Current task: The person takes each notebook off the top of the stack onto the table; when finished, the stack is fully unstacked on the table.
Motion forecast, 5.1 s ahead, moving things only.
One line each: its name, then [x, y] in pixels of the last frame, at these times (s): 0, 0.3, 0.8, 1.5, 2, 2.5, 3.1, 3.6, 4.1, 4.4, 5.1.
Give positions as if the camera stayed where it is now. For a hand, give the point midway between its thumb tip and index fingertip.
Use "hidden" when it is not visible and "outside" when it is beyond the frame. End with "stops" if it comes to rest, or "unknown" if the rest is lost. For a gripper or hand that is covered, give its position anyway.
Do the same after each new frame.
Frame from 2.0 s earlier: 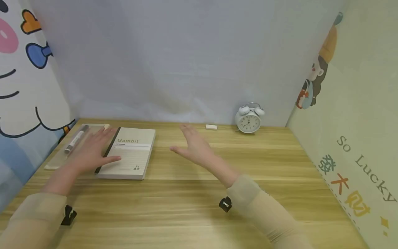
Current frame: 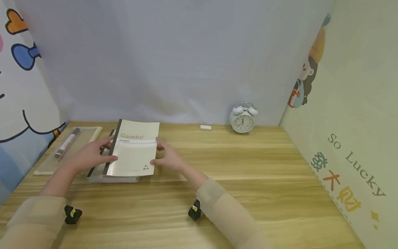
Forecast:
cream Gambit notebook: [134, 148] [146, 146] [163, 150] [167, 156] stops
cream Gambit notebook: [103, 165] [103, 165] [103, 165] [103, 165] [103, 165] [103, 165] [103, 165] [103, 165] [120, 151] [121, 151] [136, 145]
left hand: [120, 145] [131, 143] [150, 151] [155, 160] [155, 160] [143, 149] [119, 148] [109, 150] [109, 152] [109, 151] [119, 144]
right hand: [154, 148] [164, 145] [178, 149] [183, 158] [184, 159] [178, 154] [154, 152] [142, 153] unknown

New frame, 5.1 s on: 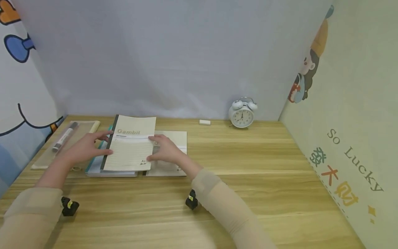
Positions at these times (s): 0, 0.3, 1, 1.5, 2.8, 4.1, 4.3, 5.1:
cream Gambit notebook: [131, 143] [145, 139] [186, 133] [206, 144] [210, 152] stops
left hand: [117, 140] [130, 137] [168, 135] [187, 143] [193, 152] [132, 140] [120, 141] [103, 148]
right hand: [149, 146] [162, 140] [198, 135] [216, 144] [219, 153] [175, 136] [163, 137] [136, 150]

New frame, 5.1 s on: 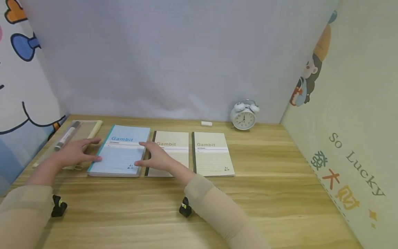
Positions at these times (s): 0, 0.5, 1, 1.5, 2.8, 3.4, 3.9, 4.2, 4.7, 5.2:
blue Gambit notebook: [121, 149] [121, 149] [123, 147] [134, 139] [210, 122] [240, 135] [250, 144] [251, 150] [251, 156] [250, 155]
left hand: [106, 147] [106, 149] [108, 147] [117, 137] [190, 124] [218, 135] [229, 143] [231, 150] [231, 158] [230, 159]
right hand: [139, 150] [137, 153] [139, 153] [151, 141] [224, 119] [249, 129] [258, 139] [259, 145] [259, 151] [258, 152]

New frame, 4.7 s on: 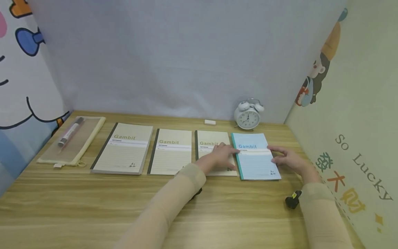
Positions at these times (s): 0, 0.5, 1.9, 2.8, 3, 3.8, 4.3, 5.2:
cream Gambit notebook: [124, 147] [124, 147] [124, 147] [124, 147] [124, 147] [126, 147] [127, 151] [112, 198]
left hand: [234, 157] [233, 158] [194, 137] [120, 137] [116, 140] [117, 137] [117, 135] [106, 175]
right hand: [263, 152] [262, 152] [231, 125] [157, 137] [151, 143] [143, 149] [149, 148] [141, 184]

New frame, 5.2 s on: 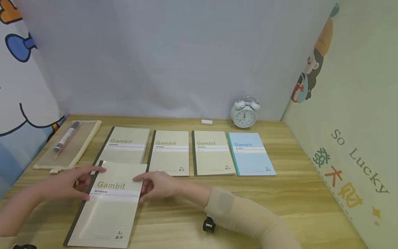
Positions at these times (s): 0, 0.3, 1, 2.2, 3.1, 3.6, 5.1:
cream Gambit notebook: [110, 202] [105, 215] [104, 217] stops
cream Gambit notebook: [124, 147] [124, 147] [124, 147] [124, 147] [121, 150] [122, 147] [161, 169]
left hand: [104, 179] [96, 189] [96, 195] [112, 144] [112, 146] [109, 139] [144, 155]
right hand: [138, 187] [134, 196] [135, 196] [144, 147] [141, 152] [141, 147] [180, 157]

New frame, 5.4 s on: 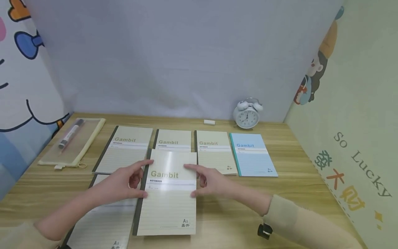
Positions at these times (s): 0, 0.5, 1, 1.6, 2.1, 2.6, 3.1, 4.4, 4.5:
cream Gambit notebook: [167, 191] [167, 214] stops
left hand: [152, 175] [154, 196] [154, 199] [135, 158] [118, 140] [116, 144] [114, 148] [113, 139] [113, 137]
right hand: [185, 177] [185, 199] [184, 200] [174, 160] [160, 143] [146, 148] [143, 152] [144, 146] [146, 144]

